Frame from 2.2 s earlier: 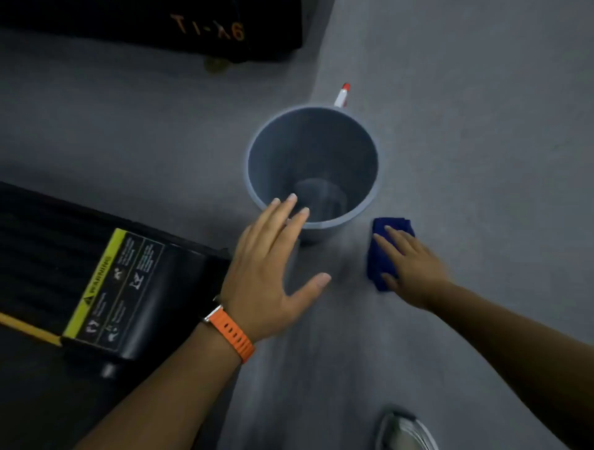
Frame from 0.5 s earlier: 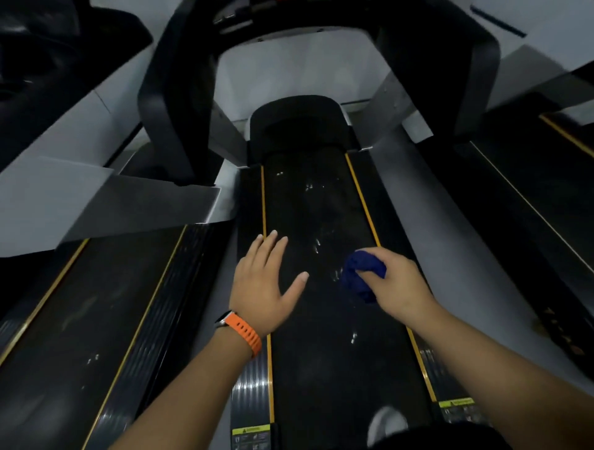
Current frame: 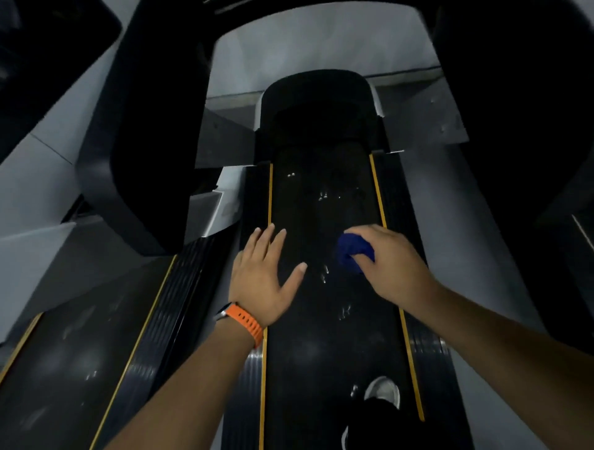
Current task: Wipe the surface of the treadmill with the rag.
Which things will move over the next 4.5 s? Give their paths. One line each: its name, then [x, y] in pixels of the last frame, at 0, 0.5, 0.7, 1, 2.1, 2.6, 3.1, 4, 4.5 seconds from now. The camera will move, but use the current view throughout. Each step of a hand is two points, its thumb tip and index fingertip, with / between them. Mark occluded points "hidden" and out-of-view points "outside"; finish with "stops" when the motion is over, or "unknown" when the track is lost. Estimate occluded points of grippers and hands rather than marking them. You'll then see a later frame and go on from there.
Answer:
blue rag: [354, 251] [326, 108] [313, 105] [305, 130] [290, 153] [278, 168] [285, 159] [289, 166] [291, 170]
left hand: [301, 261]/[280, 229] [278, 118]/[261, 107] [276, 109]/[264, 105] [283, 139]/[275, 136] [278, 190]/[269, 180] stops
right hand: [359, 256]/[346, 234] [324, 112]/[318, 99] [310, 107]/[307, 99] [304, 132]/[301, 127] [292, 156]/[291, 151] [282, 170]/[278, 166] [289, 161]/[285, 157] [293, 184]/[288, 184] [294, 171]/[289, 169]

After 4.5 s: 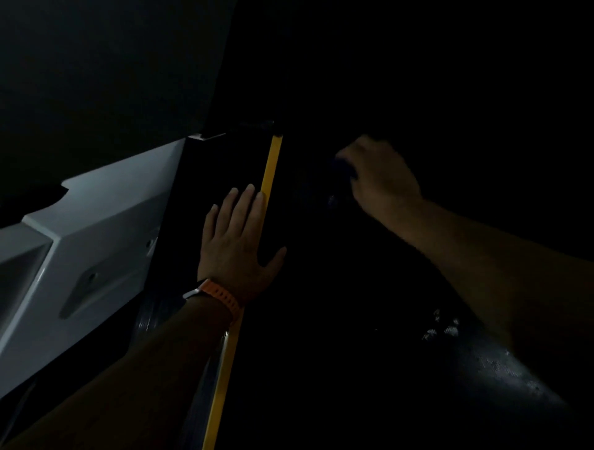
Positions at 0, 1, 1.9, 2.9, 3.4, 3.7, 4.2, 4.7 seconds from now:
blue rag: [343, 173] [310, 172] [306, 159] [319, 207] [310, 204] [327, 200] [349, 209] [390, 204]
left hand: [283, 247]/[256, 193] [274, 258]/[256, 197] [273, 258]/[255, 197] [271, 257]/[256, 197] [271, 256]/[256, 198] [271, 255]/[256, 198] [272, 257]/[256, 197] [329, 240]/[318, 198]
right hand: [352, 177]/[338, 163] [330, 176]/[313, 162] [312, 171]/[305, 142] [325, 173]/[318, 164] [321, 208]/[306, 177] [314, 216]/[311, 183] [366, 202]/[359, 185] [414, 219]/[417, 185]

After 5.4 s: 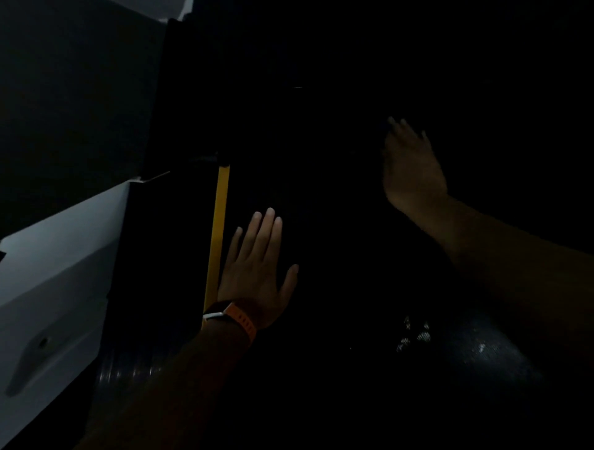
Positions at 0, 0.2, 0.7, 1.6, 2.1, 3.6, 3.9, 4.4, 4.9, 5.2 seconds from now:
blue rag: [302, 200] [289, 195] [376, 109] [329, 178] [352, 187] [462, 258] [408, 246] hidden hidden hidden
left hand: [294, 261]/[274, 220] [292, 262]/[273, 220] [293, 263]/[274, 220] [293, 263]/[274, 220] [293, 263]/[275, 220] [293, 262]/[275, 219] [297, 262]/[275, 218] [323, 255]/[302, 212] stops
right hand: [386, 154]/[390, 126] [303, 195]/[293, 173] [382, 126]/[394, 99] [349, 202]/[349, 166] [388, 202]/[379, 163] [470, 283]/[473, 246] [445, 267]/[440, 236] [489, 231]/[496, 195] [442, 179]/[451, 156] [482, 161]/[490, 142]

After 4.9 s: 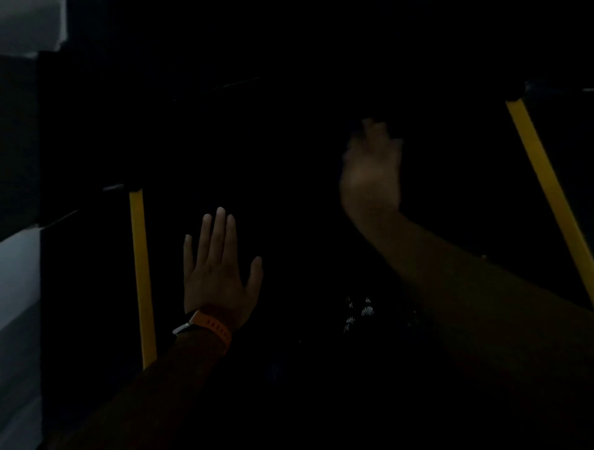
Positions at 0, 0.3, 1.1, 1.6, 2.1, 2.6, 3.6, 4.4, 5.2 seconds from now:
blue rag: hidden hidden hidden [354, 122] [465, 98] [370, 170] [458, 154] hidden hidden
right hand: [353, 153]/[358, 129] [387, 127]/[393, 107] [381, 90]/[392, 61] [376, 125]/[368, 104] [466, 128]/[463, 113] [390, 198]/[376, 184] [416, 193]/[423, 157] [441, 216]/[430, 178] [420, 227]/[402, 193]

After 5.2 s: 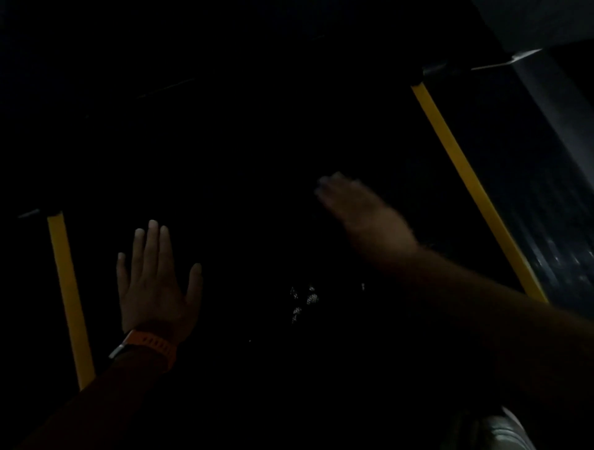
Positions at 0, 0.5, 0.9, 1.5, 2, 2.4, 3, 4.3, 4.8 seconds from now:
blue rag: hidden hidden hidden hidden [184, 173] [195, 201] hidden hidden hidden
left hand: [193, 264]/[160, 228] [193, 264]/[160, 229] [194, 264]/[161, 230] [196, 263]/[163, 229] [196, 264]/[162, 231] [195, 263]/[161, 229] [191, 263]/[161, 230] [96, 290]/[64, 256] [101, 289]/[66, 254]
right hand: [351, 210]/[331, 180] [353, 163]/[345, 128] [329, 112]/[325, 81] [240, 116]/[238, 80] [195, 186]/[191, 173] [224, 231]/[195, 205] [323, 207]/[319, 173] [220, 190]/[209, 154] [186, 153]/[179, 117]

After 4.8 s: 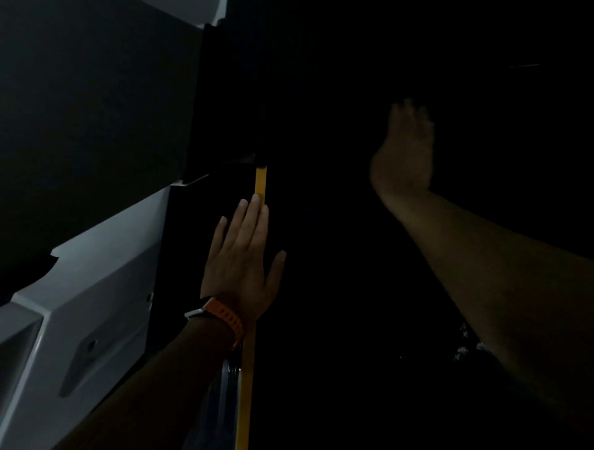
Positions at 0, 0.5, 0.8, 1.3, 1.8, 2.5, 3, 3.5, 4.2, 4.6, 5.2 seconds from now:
blue rag: hidden [280, 195] [282, 214] [297, 246] [313, 280] [406, 268] [476, 259] [482, 279] [567, 306] outside outside
left hand: [281, 247]/[261, 206] [272, 246]/[261, 207] [269, 243]/[260, 205] [250, 297]/[238, 257] [261, 306]/[236, 258] [310, 314]/[297, 266] [335, 314]/[321, 268] [335, 315]/[322, 268] [414, 311]/[400, 263] stops
right hand: [390, 147]/[395, 109] [304, 216]/[273, 199] [305, 236]/[281, 218] [291, 368]/[267, 345] [335, 307]/[312, 284] [373, 367]/[346, 328] [498, 293]/[491, 247] [478, 322]/[491, 279] [560, 346]/[579, 299] outside [588, 361]/[590, 315]

